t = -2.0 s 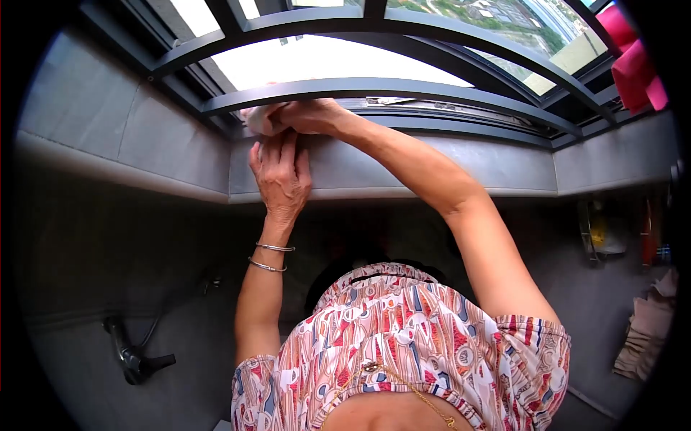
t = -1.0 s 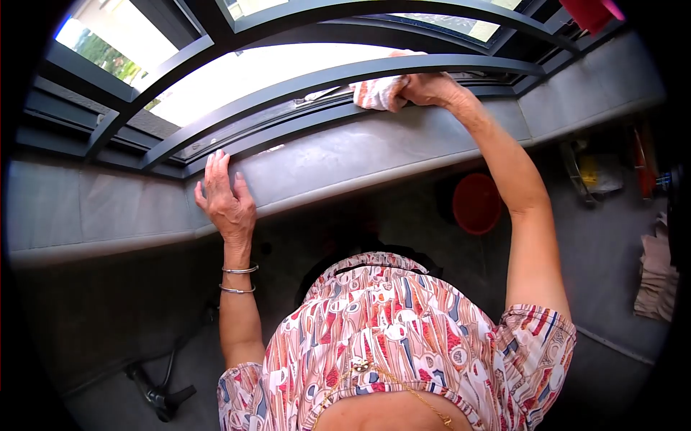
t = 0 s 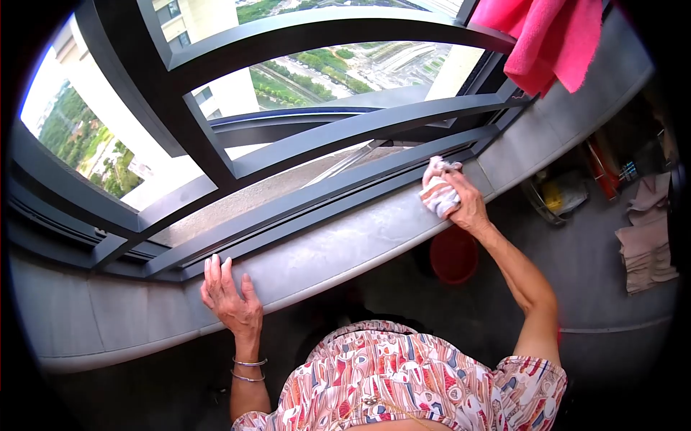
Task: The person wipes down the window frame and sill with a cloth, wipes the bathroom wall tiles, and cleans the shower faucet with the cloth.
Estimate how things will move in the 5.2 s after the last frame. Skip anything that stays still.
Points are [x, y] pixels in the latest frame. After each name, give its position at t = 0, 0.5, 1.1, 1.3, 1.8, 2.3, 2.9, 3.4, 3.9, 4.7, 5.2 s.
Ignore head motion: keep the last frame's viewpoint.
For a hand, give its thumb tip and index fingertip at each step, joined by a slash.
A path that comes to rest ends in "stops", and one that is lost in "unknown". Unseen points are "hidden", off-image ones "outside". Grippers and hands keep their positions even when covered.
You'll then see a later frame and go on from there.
white and orange striped cloth: [439, 190] [269, 286] [465, 173] [387, 231] [199, 314] [232, 303] [459, 193] [402, 249] hidden hidden hidden
left hand: [243, 278]/[227, 260] [241, 278]/[222, 262] [242, 276]/[224, 260] [251, 286]/[237, 271] [229, 351]/[202, 343] [255, 335]/[226, 326] [386, 270]/[385, 244] [384, 282]/[381, 260] [274, 390]/[253, 387] unknown
right hand: [441, 207]/[445, 175] [290, 306]/[256, 274] [469, 186]/[471, 162] [397, 245]/[386, 216] [218, 323]/[186, 312] [249, 321]/[218, 307] [466, 205]/[461, 178] [409, 260]/[398, 237] unknown

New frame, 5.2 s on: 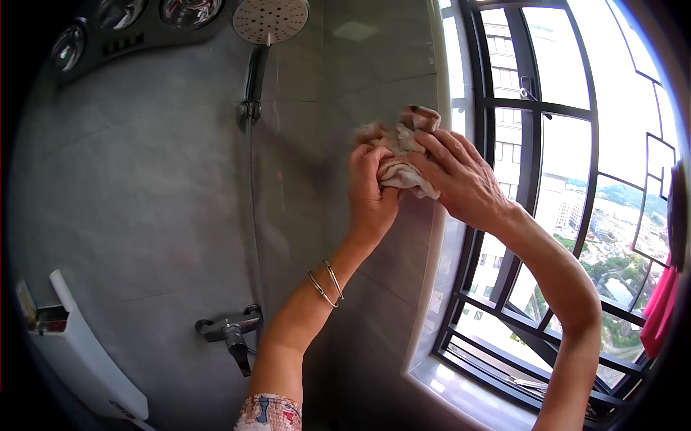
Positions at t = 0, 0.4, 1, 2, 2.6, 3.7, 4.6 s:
white and orange striped cloth: [402, 154] [385, 81] [350, 26] [331, 176] [402, 202] [308, 219] [221, 255]
left hand: [404, 181]/[393, 149] [383, 100]/[371, 69] [342, 33]/[338, 23] [328, 196]/[325, 176] [414, 230]/[398, 201] [299, 214]/[305, 197] [203, 282]/[210, 262]
right hand: [431, 184]/[414, 151] [392, 81]/[388, 69] [358, 27]/[354, 11] [340, 190]/[333, 178] [422, 207]/[402, 197] [310, 216]/[309, 192] [243, 274]/[220, 254]

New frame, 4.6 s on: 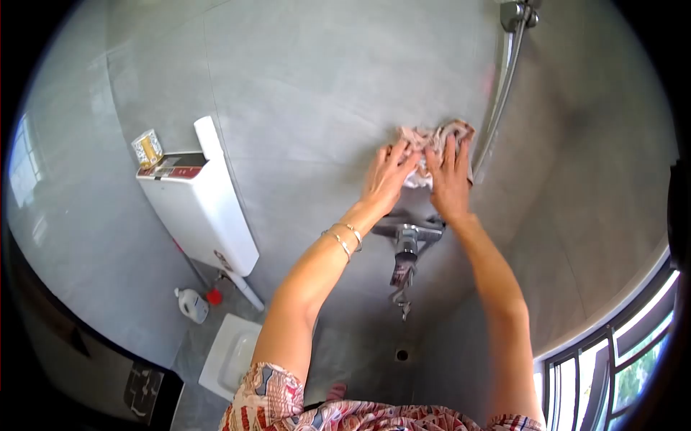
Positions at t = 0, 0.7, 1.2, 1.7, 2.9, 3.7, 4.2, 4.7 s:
white and orange striped cloth: [434, 151] [341, 111] [280, 93] [283, 185] [178, 34] [449, 8] [434, 158] [393, 207]

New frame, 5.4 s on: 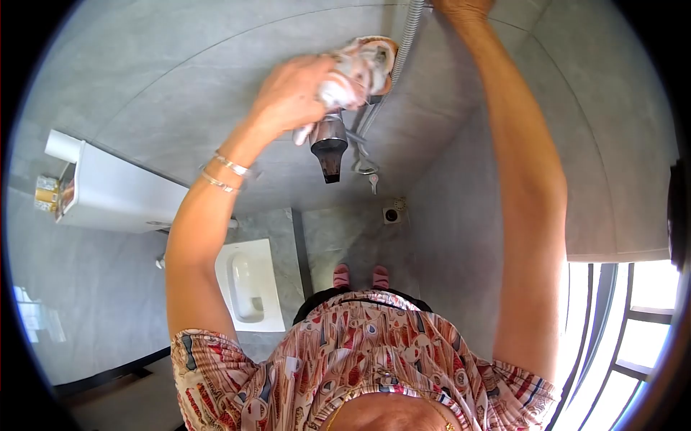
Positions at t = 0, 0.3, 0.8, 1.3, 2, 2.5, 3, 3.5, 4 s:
white and orange striped cloth: [352, 78] [267, 103] [267, 98] [316, 154] [367, 214] [389, 90] [363, 137] [385, 75] [368, 98]
left hand: [319, 96]/[330, 70] [262, 141]/[255, 116] [294, 117]/[258, 97] unknown

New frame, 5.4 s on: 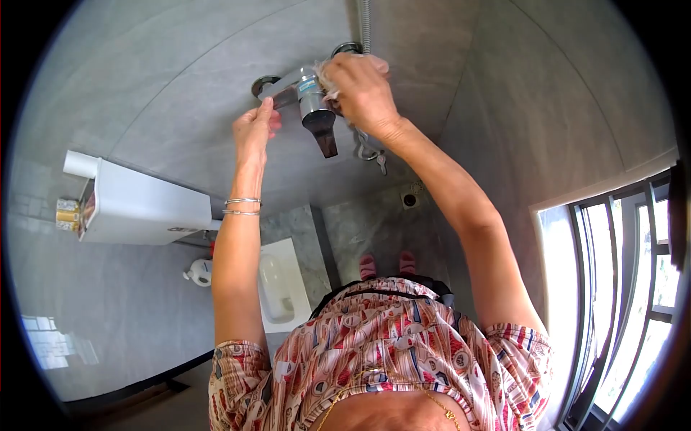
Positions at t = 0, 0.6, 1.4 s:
white and orange striped cloth: [343, 73] [309, 64] [286, 96]
left hand: [269, 96]/[274, 111] [266, 102]/[274, 113] [262, 115]/[273, 116]
right hand: [339, 86]/[338, 66] [318, 62]/[308, 54] [270, 81]/[273, 74]

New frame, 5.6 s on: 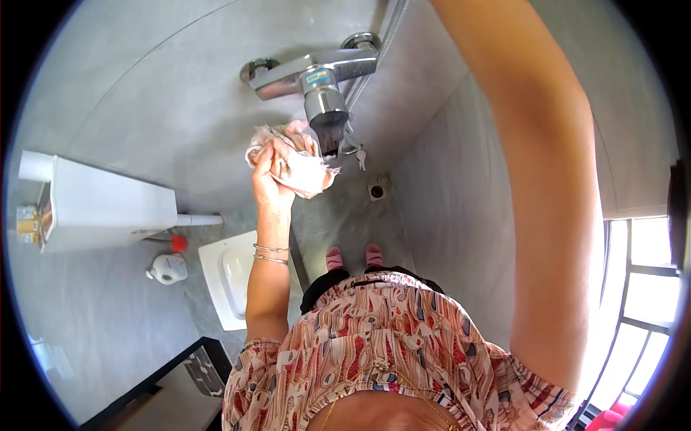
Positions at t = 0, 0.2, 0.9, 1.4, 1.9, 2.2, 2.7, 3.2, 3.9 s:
white and orange striped cloth: hidden [297, 171] [370, 198] [367, 158] [351, 174] [365, 166] [364, 167] [359, 171] [304, 169]

